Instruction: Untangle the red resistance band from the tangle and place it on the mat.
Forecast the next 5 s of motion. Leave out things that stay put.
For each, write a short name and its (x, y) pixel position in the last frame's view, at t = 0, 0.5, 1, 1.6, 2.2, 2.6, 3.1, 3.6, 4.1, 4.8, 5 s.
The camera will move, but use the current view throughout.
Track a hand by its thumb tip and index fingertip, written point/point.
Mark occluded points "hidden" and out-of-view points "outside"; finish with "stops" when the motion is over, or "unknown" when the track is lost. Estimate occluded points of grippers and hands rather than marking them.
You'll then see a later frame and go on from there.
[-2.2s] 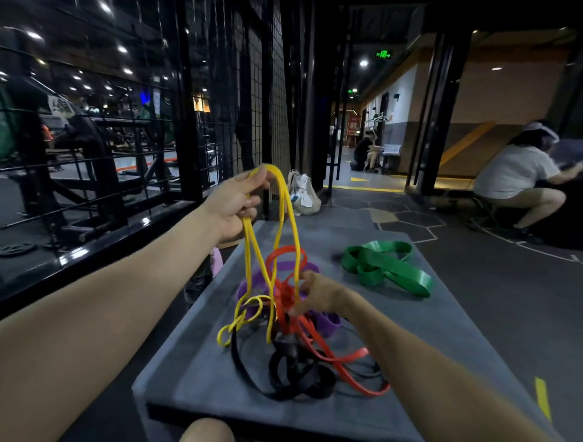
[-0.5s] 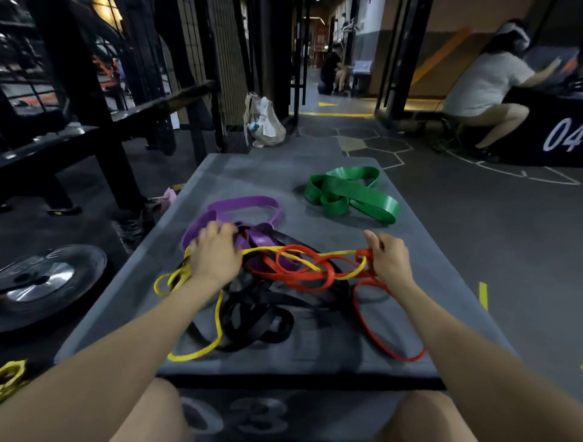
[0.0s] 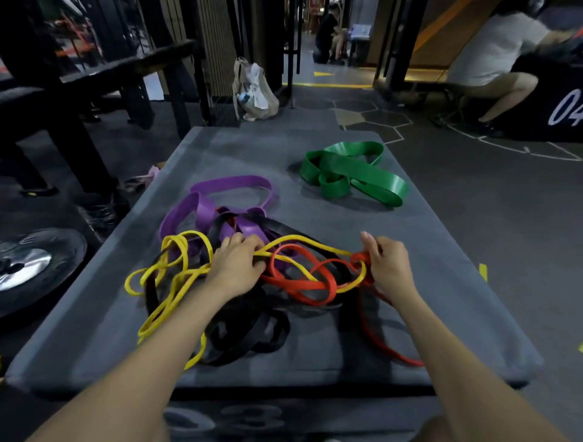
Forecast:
yellow resistance band: (189, 276) (191, 273) (187, 275) (172, 269) (167, 276) (170, 278) (172, 274) (172, 276) (170, 284) (172, 281) (167, 275)
red resistance band: (330, 281) (340, 275) (337, 269) (305, 244) (291, 279) (286, 278) (298, 266) (319, 260) (297, 285) (291, 232) (297, 235)
left hand: (261, 260)/(259, 244) (266, 259)/(267, 232) (265, 240)/(261, 235) (204, 208)/(216, 219) (223, 221)/(234, 231) (215, 220)/(228, 226) (221, 228)/(233, 238) (235, 234)/(230, 256) (221, 220)/(223, 243) (179, 208)/(193, 223) (206, 214)/(215, 225)
right hand: (362, 233)/(377, 259) (361, 257)/(359, 249) (382, 233)/(380, 235) (376, 226)/(370, 230) (277, 241)/(276, 236) (280, 272)/(287, 253) (301, 240)/(292, 243) (375, 219)/(363, 211) (295, 310)/(295, 305) (361, 217)/(356, 222) (351, 220)/(356, 224)

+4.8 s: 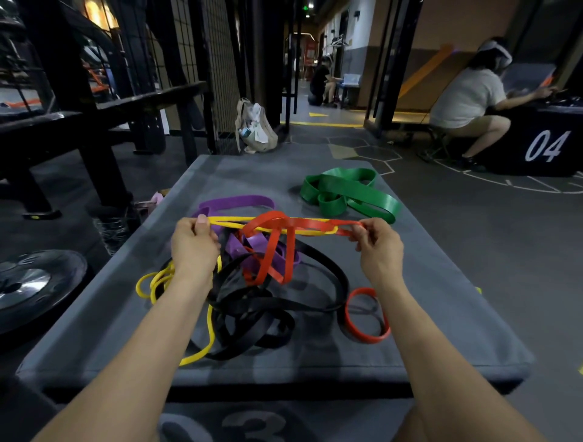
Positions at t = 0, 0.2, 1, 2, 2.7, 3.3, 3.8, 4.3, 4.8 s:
yellow resistance band: (187, 278) (184, 271) (178, 281) (176, 278) (176, 276) (180, 281) (184, 278) (185, 277) (193, 288)
red resistance band: (296, 237) (302, 238) (297, 272) (285, 278) (302, 272) (299, 269) (296, 259) (312, 275) (322, 280)
left hand: (198, 212)/(208, 226) (221, 218)/(229, 227) (226, 231)/(233, 232) (228, 239)/(236, 244) (230, 239)/(236, 241) (291, 277)/(275, 270) (278, 261)/(270, 253) (253, 237)/(246, 266) (250, 266)/(246, 247)
right hand: (358, 223)/(354, 228) (350, 224)/(354, 226) (344, 289)/(337, 271) (288, 265)/(290, 261) (305, 261)/(304, 247) (304, 232)/(295, 238) (318, 224)/(311, 229) (339, 233)/(327, 241) (327, 232)/(334, 265)

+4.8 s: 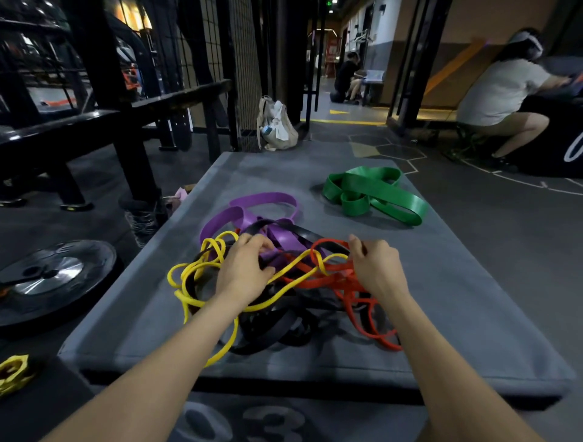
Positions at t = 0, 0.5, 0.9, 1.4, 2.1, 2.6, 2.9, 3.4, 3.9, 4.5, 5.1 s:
yellow resistance band: (219, 283) (235, 271) (239, 280) (242, 245) (268, 288) stops
red resistance band: (346, 281) (347, 252) (356, 257) (363, 222) (388, 278) (385, 270) (376, 247) (381, 257) (350, 268) (333, 249) (346, 266)
purple resistance band: (253, 221) (261, 215) (263, 214) (271, 193) (245, 223) (245, 223) (278, 217) (290, 239) (286, 238) (265, 226) (293, 239)
black resistance band: (276, 314) (273, 298) (276, 303) (275, 268) (285, 285) stops
left hand: (274, 263)/(271, 245) (244, 221)/(252, 221) (257, 232)/(274, 225) (244, 173)/(244, 169) (298, 253)/(306, 251) (310, 195)/(297, 211) (312, 137)/(315, 160) (281, 195)/(288, 193) (276, 181)/(279, 192) (274, 215)/(274, 208) (274, 211)/(271, 212)
right hand: (353, 233)/(359, 266) (373, 188)/(369, 218) (373, 196)/(373, 231) (388, 181)/(396, 213) (418, 210)/(426, 240) (410, 203)/(409, 239) (387, 213)/(403, 224) (411, 225)/(430, 237) (340, 215)/(333, 204) (288, 238)/(295, 230) (323, 234)/(327, 219)

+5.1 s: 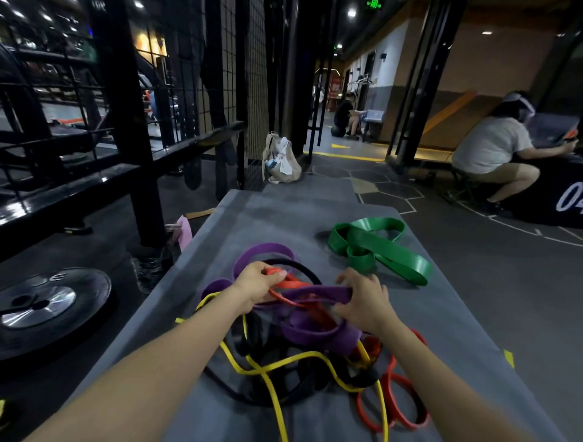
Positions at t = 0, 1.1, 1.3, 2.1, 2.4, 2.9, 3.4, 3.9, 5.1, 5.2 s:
red resistance band: (355, 337) (354, 331) (367, 343) (361, 330) (361, 338) (358, 333) (364, 332) (363, 340) (336, 328) (334, 330)
purple resistance band: (305, 310) (325, 286) (330, 311) (349, 265) (355, 275) (373, 271) (401, 261) (426, 266) (356, 238) (357, 238)
left hand: (285, 272)/(281, 273) (270, 258)/(276, 263) (275, 261)/(282, 267) (275, 253)/(274, 267) (301, 253)/(311, 268) (278, 289)/(288, 284) (276, 282)/(282, 277) (267, 273)/(274, 274) (235, 210)/(231, 209) (236, 213)/(233, 211)
right hand: (334, 303)/(337, 285) (346, 247)/(346, 250) (337, 298)/(337, 273) (333, 219)/(343, 215) (324, 237)/(338, 230) (373, 209)/(377, 203) (423, 186)/(422, 185) (435, 197)/(430, 190) (365, 146)/(381, 144) (352, 146)/(366, 144)

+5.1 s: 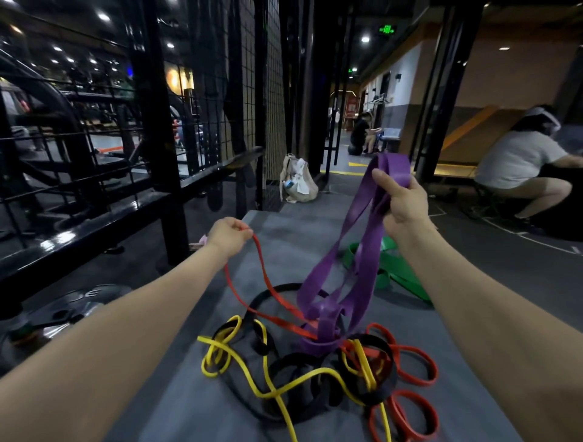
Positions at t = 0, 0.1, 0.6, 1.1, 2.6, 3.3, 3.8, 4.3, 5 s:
red resistance band: (346, 346) (345, 348) (368, 358) (368, 358) (367, 344) (370, 320) (368, 341) (363, 346) (371, 344)
purple resistance band: (355, 260) (356, 260) (344, 303) (340, 273) (319, 313) stops
left hand: (252, 232)/(248, 231) (253, 236)/(250, 234) (295, 276)/(284, 247) (330, 329)/(323, 311) (301, 295)/(301, 257) (327, 226)/(328, 231) (335, 247)/(341, 247) (321, 349)/(321, 299) (306, 341)/(304, 323)
right hand: (368, 174)/(383, 172) (357, 174)/(369, 172) (349, 254)/(343, 244) (336, 209)/(332, 209) (347, 297)/(348, 289) (362, 301)/(358, 285) (317, 296)/(327, 280) (344, 303)/(342, 301) (361, 286)/(360, 297)

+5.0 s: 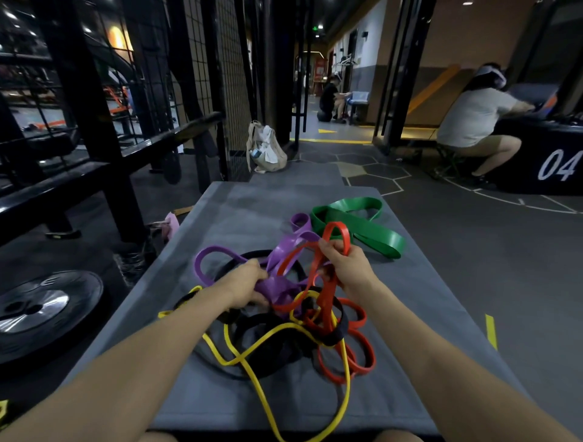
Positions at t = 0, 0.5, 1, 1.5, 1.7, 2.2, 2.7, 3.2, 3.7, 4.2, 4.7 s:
yellow resistance band: (260, 344) (260, 344) (260, 344) (260, 344) (260, 344) (260, 344) (260, 344) (254, 327) (253, 336) (262, 327) (265, 333)
red resistance band: (328, 296) (323, 299) (321, 311) (307, 325) (304, 324) (308, 323) (311, 319) (338, 283) (322, 298) (329, 285) (348, 276)
purple resistance band: (276, 272) (254, 259) (273, 277) stops
black resistance band: (271, 333) (271, 333) (271, 333) (271, 333) (271, 333) (284, 341) (283, 349) (264, 332) (268, 347) stops
left hand: (270, 302)/(268, 286) (227, 246)/(210, 239) (310, 277)/(295, 249) (248, 283)/(242, 280) (229, 292)/(232, 284) (331, 349)/(329, 307) (313, 372)/(315, 333) (240, 302)/(237, 278) (331, 306)/(326, 266) (299, 233)/(302, 228) (285, 260)/(272, 268)
right hand: (318, 243)/(318, 254) (331, 255)/(333, 263) (285, 259)/(287, 265) (336, 303)/(349, 315) (336, 315)/(335, 317) (340, 330)/(318, 321) (316, 332)/(310, 320) (383, 244)/(384, 249) (334, 253)/(325, 247) (359, 242)/(350, 244) (402, 210)/(397, 215)

